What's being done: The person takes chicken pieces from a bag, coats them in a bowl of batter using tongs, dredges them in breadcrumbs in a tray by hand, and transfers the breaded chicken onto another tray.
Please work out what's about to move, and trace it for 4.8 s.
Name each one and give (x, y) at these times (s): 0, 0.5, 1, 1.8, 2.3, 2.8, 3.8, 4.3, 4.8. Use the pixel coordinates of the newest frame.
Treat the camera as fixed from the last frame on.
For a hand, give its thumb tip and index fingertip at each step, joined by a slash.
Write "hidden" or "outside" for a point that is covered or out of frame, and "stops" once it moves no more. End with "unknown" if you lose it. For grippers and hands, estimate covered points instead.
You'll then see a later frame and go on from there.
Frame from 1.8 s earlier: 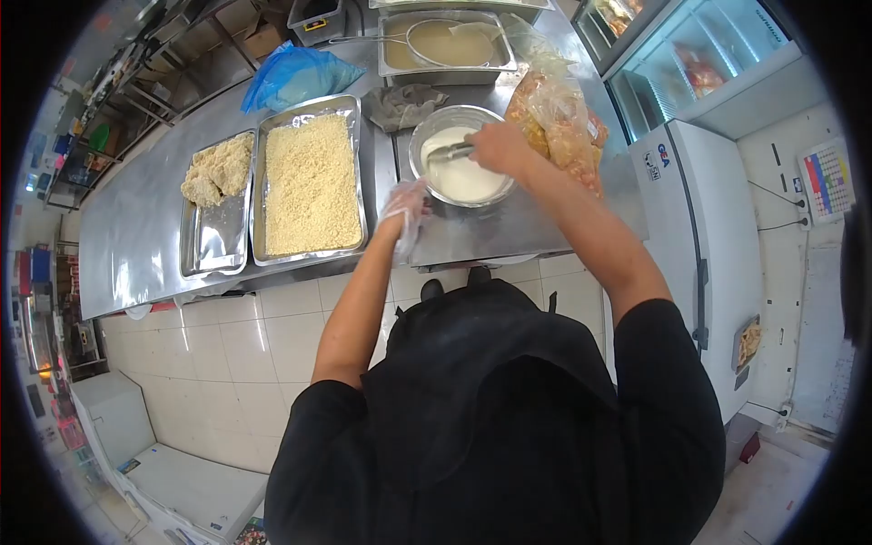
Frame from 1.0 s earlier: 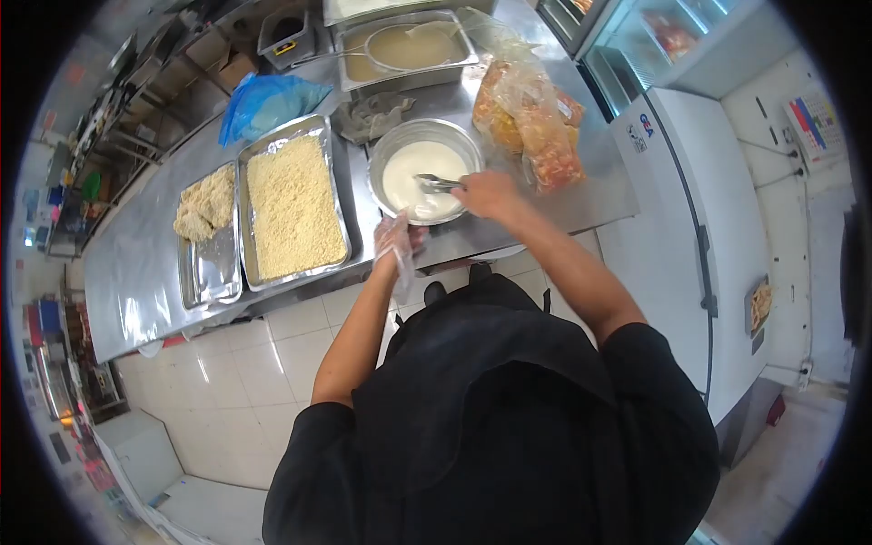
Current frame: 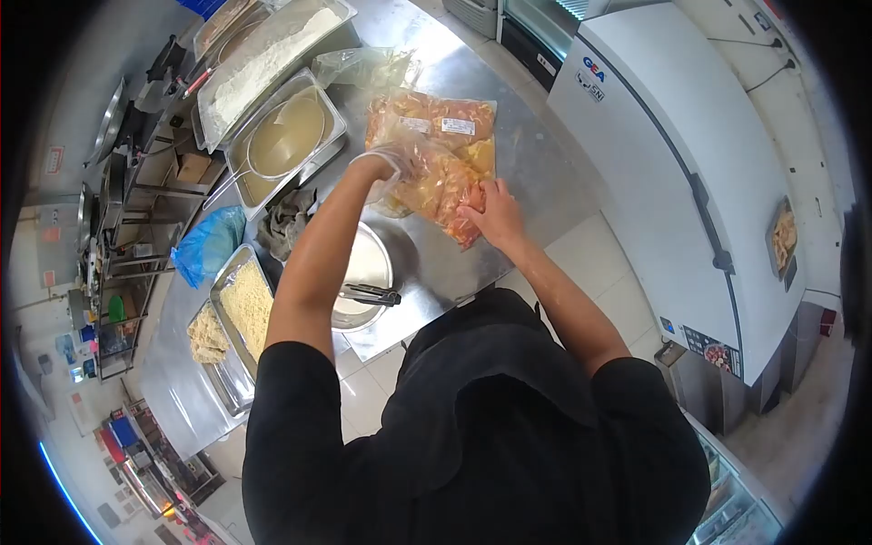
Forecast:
open clear plastic bag of chicken: (441, 187) (439, 183) (438, 191) (407, 215) stops
raw chicken piece: hidden hidden hidden (371, 168) (350, 204) (346, 227) (345, 237) (343, 254) (327, 256)
left hand: (412, 168)/(418, 164) (394, 178)/(387, 174) (398, 185)/(397, 173) (353, 175)/(359, 160) (343, 236)/(340, 218) (325, 241)/(325, 231) (303, 234)/(319, 233) (329, 273)/(326, 266) (306, 287)/(302, 257)
right hand: (463, 210)/(482, 187) (471, 208)/(487, 186) (471, 211)/(487, 190) (372, 198)/(366, 179) (343, 234)/(340, 217) (339, 242)/(336, 231) (337, 258)/(337, 247) (330, 261)/(335, 257) (315, 273)/(314, 264)

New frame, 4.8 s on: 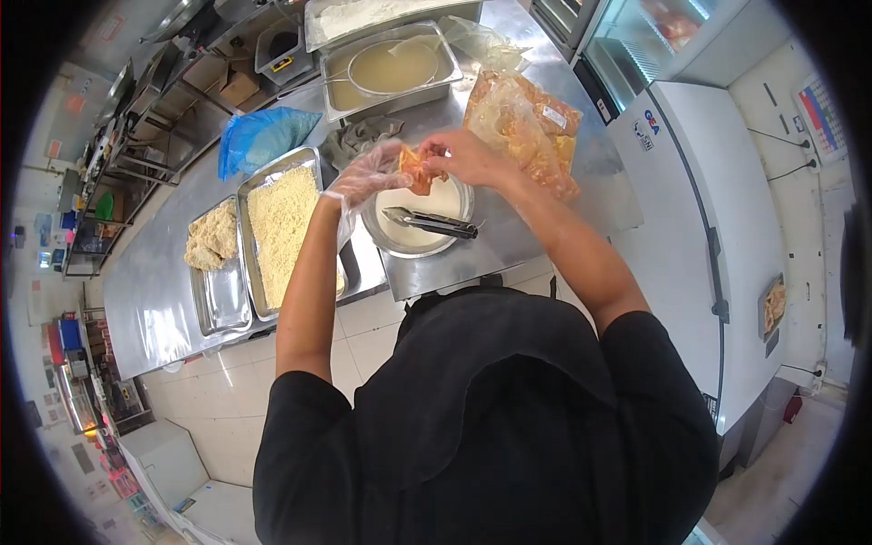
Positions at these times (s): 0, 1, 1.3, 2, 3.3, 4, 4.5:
metal tongs with black grips: (431, 222) (445, 199) (429, 205) (456, 207) (456, 195) (461, 191) (480, 195)
open clear plastic bag of chicken: (526, 139) (526, 139) (526, 139) (549, 157) (537, 143) stops
raw chicken piece: (416, 170) (403, 204) (406, 209) stops
left hand: (408, 175)/(406, 151) (376, 195)/(372, 191) (490, 126)/(490, 119) (510, 123)/(508, 120) (384, 170)/(390, 167) (391, 178)/(394, 171) (392, 178)/(394, 176)
right hand: (425, 165)/(423, 158) (463, 222)/(471, 212) (446, 225)/(450, 206) (478, 230)/(478, 217) (480, 204)/(472, 213) (495, 204)/(490, 212) (507, 208)/(510, 201)

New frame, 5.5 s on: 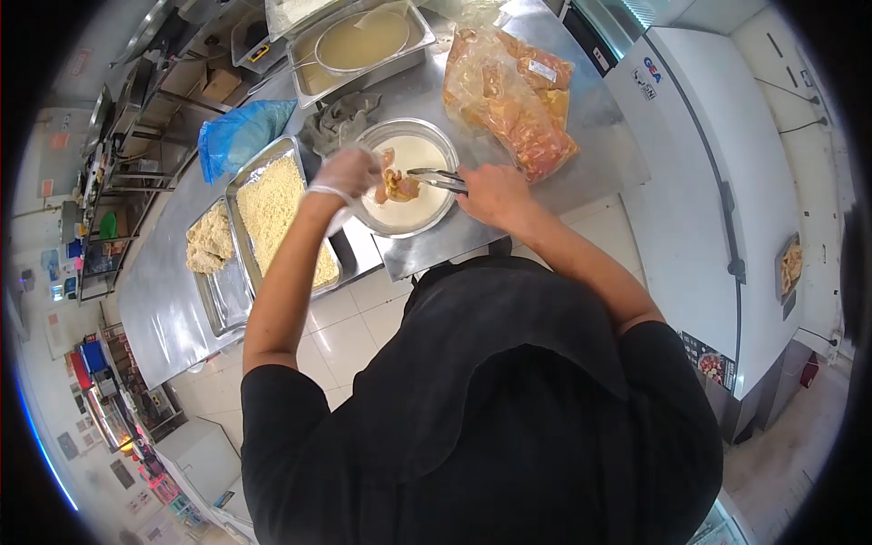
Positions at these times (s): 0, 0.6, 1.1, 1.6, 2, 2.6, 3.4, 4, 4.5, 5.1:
metal tongs with black grips: (443, 180) (454, 178) (461, 177) (459, 175) (454, 182) (455, 186) (461, 175) (457, 163) (432, 166) (459, 179)
open clear plastic bag of chicken: (518, 113) (531, 120) (534, 118) (539, 116) (542, 119) (531, 124) (521, 114) (521, 114) (521, 114) (531, 122)
raw chicken piece: (401, 185) (430, 177) (430, 177) (430, 177) (430, 177) (430, 177) (430, 177) hidden hidden hidden
raw chicken piece: hidden hidden hidden hidden (496, 93) (483, 75) (440, 85) (403, 170) (404, 162) (404, 162)
left hand: (380, 175)/(375, 175) (503, 99)/(499, 94) (503, 107)/(495, 101) (482, 72)/(487, 62) (493, 96)/(488, 85) (491, 94)/(482, 86) (442, 85)/(438, 78) (399, 163)/(388, 163) (427, 109)/(418, 107) (516, 104)/(513, 100)
right hand: (462, 197)/(466, 179) (470, 198)/(473, 179) (476, 198)/(474, 180) (477, 201)/(474, 184) (475, 207)/(471, 191) (477, 210)/(472, 197) (482, 205)/(478, 182) (479, 183)/(483, 168) (451, 183)/(455, 171) (474, 202)/(475, 179)

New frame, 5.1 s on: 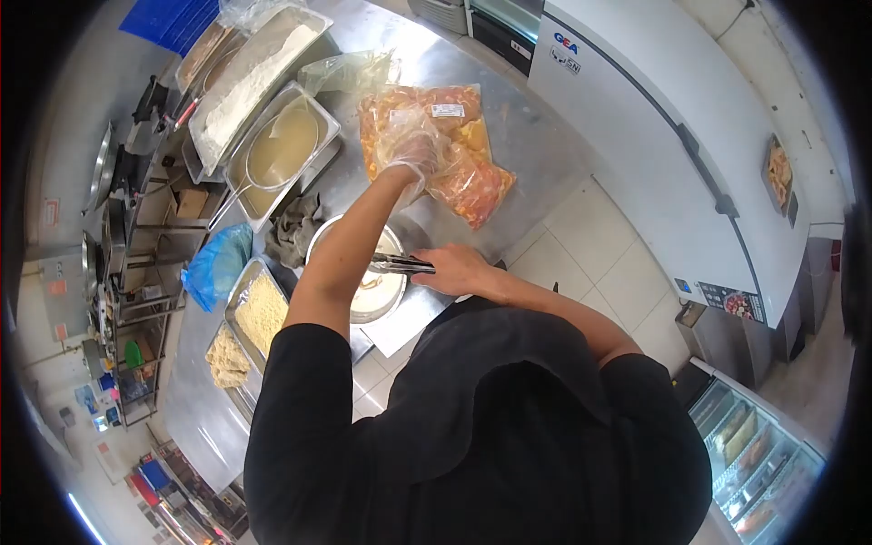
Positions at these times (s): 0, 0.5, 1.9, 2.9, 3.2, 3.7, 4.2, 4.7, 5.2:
metal tongs with black grips: (398, 264) (395, 265) (393, 272) (388, 277) (394, 275) (400, 271) (398, 252) (378, 268) (400, 253)
open clear plastic bag of chicken: (454, 170) (456, 171) (453, 177) (454, 178) (449, 178) (451, 178) (436, 168) stops
raw chicken piece: hidden hidden (412, 149) (412, 158) (393, 159) (383, 144) (307, 235) (290, 287) (293, 295)
left hand: (435, 156)/(432, 152) (440, 158)/(438, 154) (410, 145)/(394, 139) (413, 150)/(404, 144) (380, 148)/(379, 150) (374, 140)/(369, 142) (294, 217)/(300, 210) (282, 273)/(295, 264) (291, 266)/(302, 258)
right hand: (417, 281)/(414, 256) (415, 284)/(413, 260) (416, 290)/(412, 268) (410, 294)/(406, 273) (418, 294)/(412, 275) (423, 289)/(421, 270) (426, 247)/(417, 236) (398, 270)/(400, 280) (410, 271)/(414, 249)

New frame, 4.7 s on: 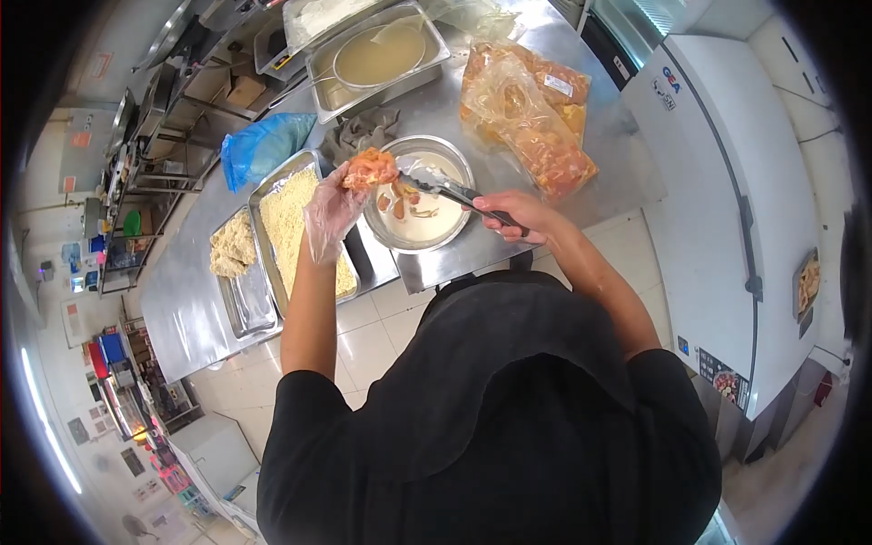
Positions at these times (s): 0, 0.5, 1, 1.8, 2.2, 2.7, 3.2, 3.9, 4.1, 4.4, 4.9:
metal tongs with black grips: (456, 193) (482, 188) (453, 186) (468, 200) (476, 199) (470, 206) (469, 199) (473, 198) (467, 201) (467, 200) (482, 191)
open clear plastic bag of chicken: (535, 128) (535, 128) (535, 128) (546, 143) (548, 148) (541, 150) (550, 150) (530, 143) (535, 144) (546, 142) (528, 130)
raw chicken piece: (371, 169) (384, 170) (419, 182) hidden hidden hidden (413, 185) stops
raw chicken piece: hidden hidden hidden hidden hidden hidden (521, 111) (489, 105) (500, 105) (484, 85) (403, 136)
left hand: (346, 164)/(365, 161) (363, 159)/(375, 157) (413, 199)/(413, 187) (526, 119)/(522, 116) (529, 127)/(525, 123) (525, 138)/(521, 134) (531, 112)/(521, 113) (479, 88)/(477, 101) (503, 98)/(487, 97) (474, 79)/(475, 79) (390, 131)/(392, 116)
right hand: (478, 202)/(472, 214) (488, 208)/(494, 191) (469, 206)/(478, 187) (477, 218)/(481, 195) (489, 222)/(493, 201) (481, 228)/(484, 205) (485, 225)/(485, 205) (490, 226)/(491, 211) (482, 227)/(483, 210) (485, 225)/(487, 209) (512, 201)/(503, 192)

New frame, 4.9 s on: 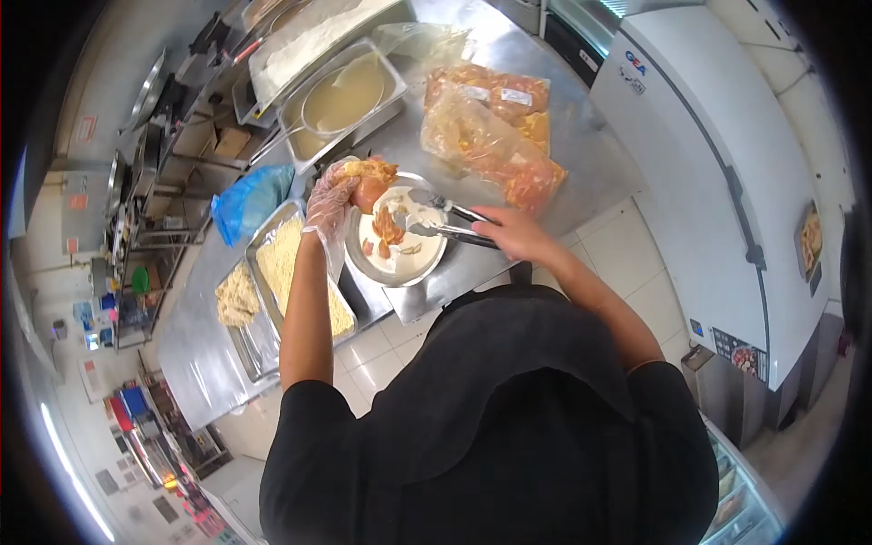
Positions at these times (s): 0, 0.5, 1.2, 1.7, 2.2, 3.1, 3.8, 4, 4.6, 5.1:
metal tongs with black grips: (448, 221) (418, 230) (428, 240) (427, 213) (416, 254) (449, 231) (468, 221) (458, 221) (443, 232) (445, 225)
open clear plastic bag of chicken: (495, 154) (495, 154) (495, 154) (495, 154) (495, 154) (508, 166) (495, 153) stops
raw chicken piece: (368, 180) (359, 222) (350, 236) (394, 237) (387, 251) stops
raw chicken piece: hidden hidden hidden hidden hidden hidden (393, 149) (368, 182) (357, 217) (363, 210)
left hand: (354, 178)/(354, 163) (345, 217)/(345, 200) (327, 250)/(325, 237) (380, 241)/(380, 239) (360, 239)/(355, 239) (476, 150)/(475, 146) (392, 154)/(386, 149) (363, 184)/(367, 174) (343, 212)/(340, 210) (357, 212)/(353, 203)
right hand: (478, 226)/(471, 217) (446, 246)/(440, 233) (457, 259)/(447, 221) (445, 232)/(450, 212) (437, 268)/(442, 249) (467, 253)/(468, 236) (492, 223)/(482, 223) (479, 217)/(466, 232) (455, 240)/(451, 247) (463, 229)/(472, 235)

